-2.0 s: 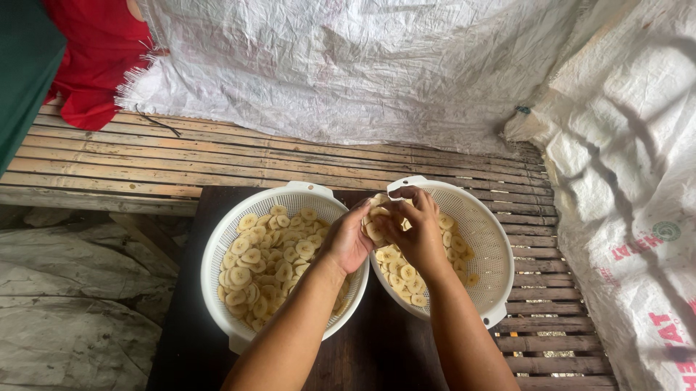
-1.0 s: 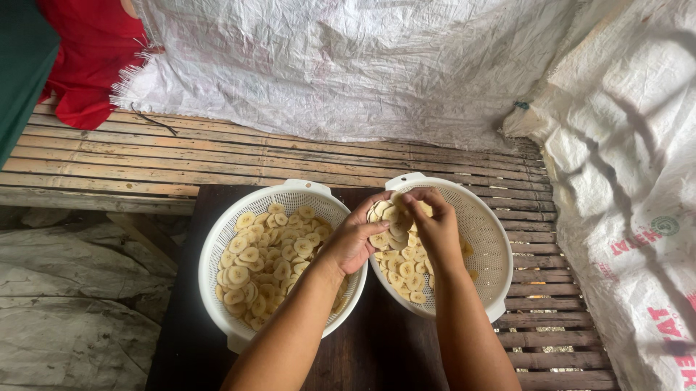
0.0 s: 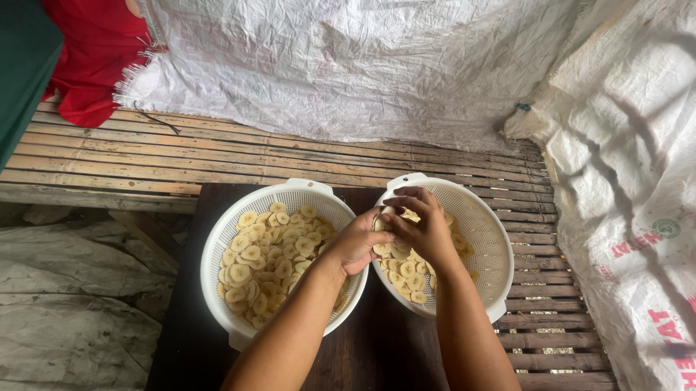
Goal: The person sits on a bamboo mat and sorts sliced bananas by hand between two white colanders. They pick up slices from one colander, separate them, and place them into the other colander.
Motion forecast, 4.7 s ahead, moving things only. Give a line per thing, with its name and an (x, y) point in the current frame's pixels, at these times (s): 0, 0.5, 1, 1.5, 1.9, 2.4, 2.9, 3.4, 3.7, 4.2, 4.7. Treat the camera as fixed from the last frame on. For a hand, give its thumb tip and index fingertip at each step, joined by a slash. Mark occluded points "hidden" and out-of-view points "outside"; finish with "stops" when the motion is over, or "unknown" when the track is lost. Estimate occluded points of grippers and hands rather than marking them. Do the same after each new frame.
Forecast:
bunch of banana slices: (387, 230) (371, 213) (370, 207) (370, 206) (371, 205) (370, 205) (365, 202) (369, 202) (370, 204) (372, 205) (378, 208)
left hand: (394, 233)/(400, 212) (370, 212)/(377, 189) (361, 205)/(368, 185) (358, 204)/(367, 183) (361, 203)/(371, 183) (359, 200)/(372, 182) (359, 204)/(363, 178) (362, 206)/(367, 180) (361, 205)/(372, 181) (359, 193)/(381, 183) (357, 194)/(379, 183)
right hand: (390, 214)/(392, 201) (391, 225)/(385, 204) (394, 216)/(395, 198) (391, 216)/(389, 208) (379, 218)/(380, 204) (389, 214)/(388, 199) (398, 220)/(391, 200) (425, 199)/(425, 187) (391, 212)/(388, 203) (375, 225)/(373, 206) (419, 197)/(418, 186)

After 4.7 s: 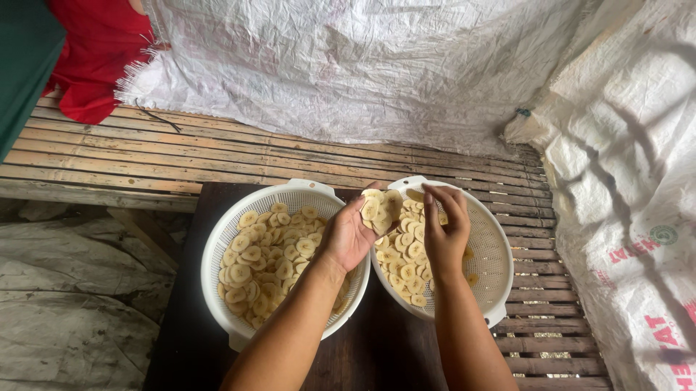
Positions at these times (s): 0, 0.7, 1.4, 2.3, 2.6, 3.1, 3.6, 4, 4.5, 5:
bunch of banana slices: (381, 210) (378, 200) (382, 208) (376, 205) (374, 202) (374, 203) (368, 198) (375, 208) (381, 214) (387, 219)
left hand: (360, 195)/(382, 184) (368, 202)/(381, 181) (368, 199)/(385, 184) (360, 197)/(374, 180) (360, 199)/(372, 179) (359, 199)/(373, 181) (354, 195)/(367, 177) (370, 202)/(381, 182) (375, 206)/(389, 190) (375, 203)/(397, 194)
right hand: (422, 199)/(421, 188) (372, 226)/(374, 208) (393, 207)/(390, 202) (416, 202)/(420, 193) (379, 224)/(379, 207) (391, 211)/(392, 200) (379, 223)/(377, 211) (398, 213)/(398, 192) (425, 197)/(428, 185) (415, 202)/(415, 195)

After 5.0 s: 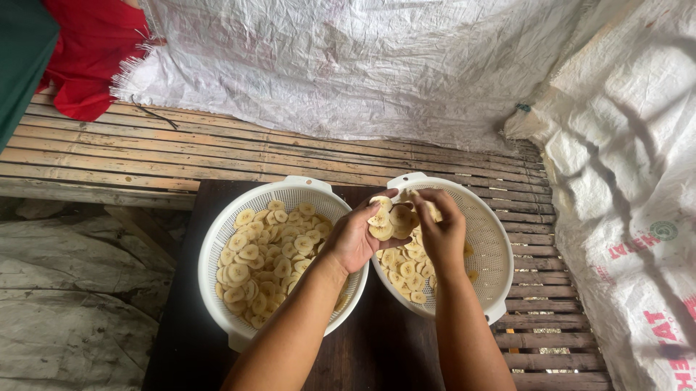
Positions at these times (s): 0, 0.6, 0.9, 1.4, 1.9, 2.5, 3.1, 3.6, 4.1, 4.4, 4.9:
bunch of banana slices: (388, 218) (382, 219) (376, 213) (386, 223) (393, 231) (389, 232) (379, 225) (373, 214) (377, 214) (375, 208) (377, 204)
left hand: (375, 202)/(398, 193) (371, 201)/(392, 193) (364, 196)/(383, 185) (389, 221)/(395, 198) (396, 221)/(405, 210) (385, 209)/(397, 210) (362, 193)/(388, 198) (353, 188)/(379, 186) (352, 187)/(375, 186) (348, 186)/(370, 180) (375, 209)/(370, 177)
right hand: (417, 200)/(416, 194) (398, 214)/(400, 204) (427, 197)/(424, 190) (427, 195)/(425, 187) (413, 203)/(410, 198) (413, 203)/(412, 188) (386, 216)/(383, 206) (374, 234)/(370, 218) (392, 213)/(384, 203) (393, 216)/(394, 193) (417, 199)/(419, 183)

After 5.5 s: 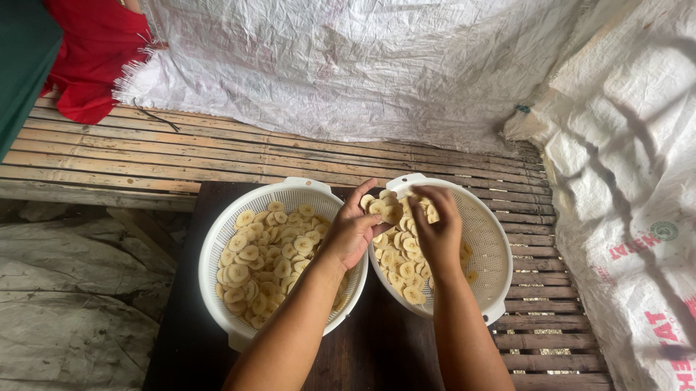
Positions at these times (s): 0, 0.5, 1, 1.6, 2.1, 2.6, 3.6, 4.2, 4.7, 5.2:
left hand: (380, 214)/(377, 180) (375, 208)/(370, 174) (380, 221)/(384, 182) (390, 219)/(393, 190) (388, 214)/(390, 190) (391, 213)/(399, 205) (393, 216)/(397, 210) (388, 220)/(383, 193) (314, 247)/(301, 222) (308, 254)/(307, 234)
right hand: (409, 200)/(413, 187) (420, 198)/(420, 188) (388, 220)/(391, 210) (414, 200)/(409, 198) (413, 203)/(410, 200) (398, 213)/(400, 203) (406, 210)/(404, 196) (415, 201)/(411, 197) (433, 193)/(429, 192) (430, 195)/(426, 190)

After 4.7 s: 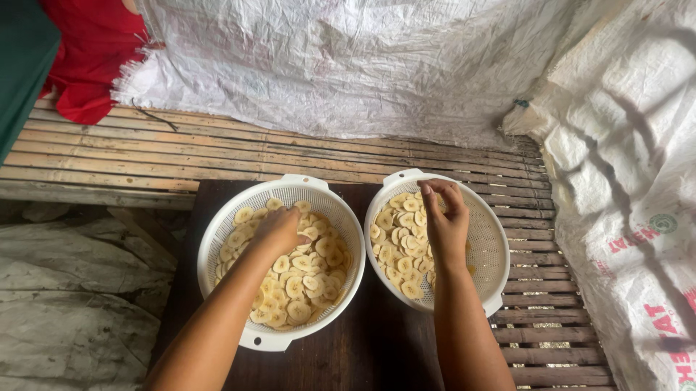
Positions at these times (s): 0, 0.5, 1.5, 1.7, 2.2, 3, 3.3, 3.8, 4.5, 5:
small stack of banana slices: hidden hidden (370, 196) (369, 196) (376, 199) (383, 209) (384, 209) (380, 212) stops
left hand: (309, 243)/(296, 219) (303, 250)/(301, 230) (363, 191)/(367, 184) (363, 192)/(366, 185) (371, 194)/(374, 187) (375, 195)/(384, 191) (372, 195)/(381, 190) (376, 196)/(385, 193) (371, 195)/(380, 192) (369, 194)/(379, 190)
right hand: (424, 187)/(420, 187) (422, 189)/(418, 184) (399, 204)/(398, 193) (399, 200)/(395, 192) (391, 205)/(389, 200) (392, 205)/(394, 194) (393, 202)/(399, 198) (395, 200)/(394, 191) (415, 193)/(414, 189) (396, 205)/(395, 198)

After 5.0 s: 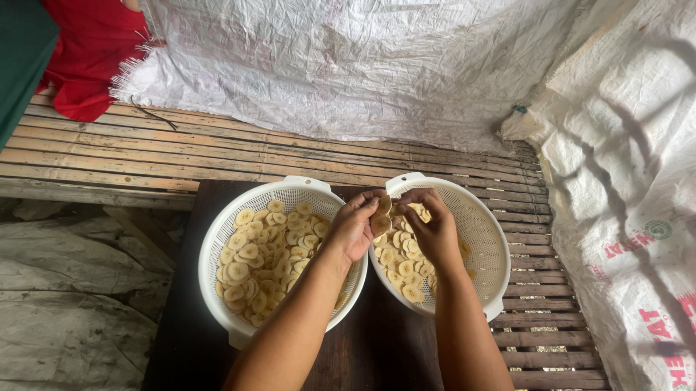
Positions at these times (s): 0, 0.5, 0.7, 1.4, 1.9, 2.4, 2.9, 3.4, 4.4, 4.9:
clump of banana slices: hidden hidden hidden hidden hidden hidden hidden hidden (354, 181) (388, 194)
left hand: (375, 198)/(384, 195) (380, 200)/(391, 198) (377, 210)/(387, 193) (374, 206)/(375, 173) (383, 206)/(369, 174) (393, 213)/(382, 181) (352, 206)/(350, 195) (287, 241)/(274, 213) (344, 186)/(350, 168) (388, 202)/(394, 186)
right hand: (402, 209)/(401, 202) (402, 205)/(402, 199) (422, 197)/(422, 189) (413, 198)/(410, 190) (419, 195)/(419, 194) (424, 197)/(422, 192) (426, 194)/(424, 189) (422, 196)/(420, 193) (413, 201)/(409, 194) (399, 211)/(403, 193)

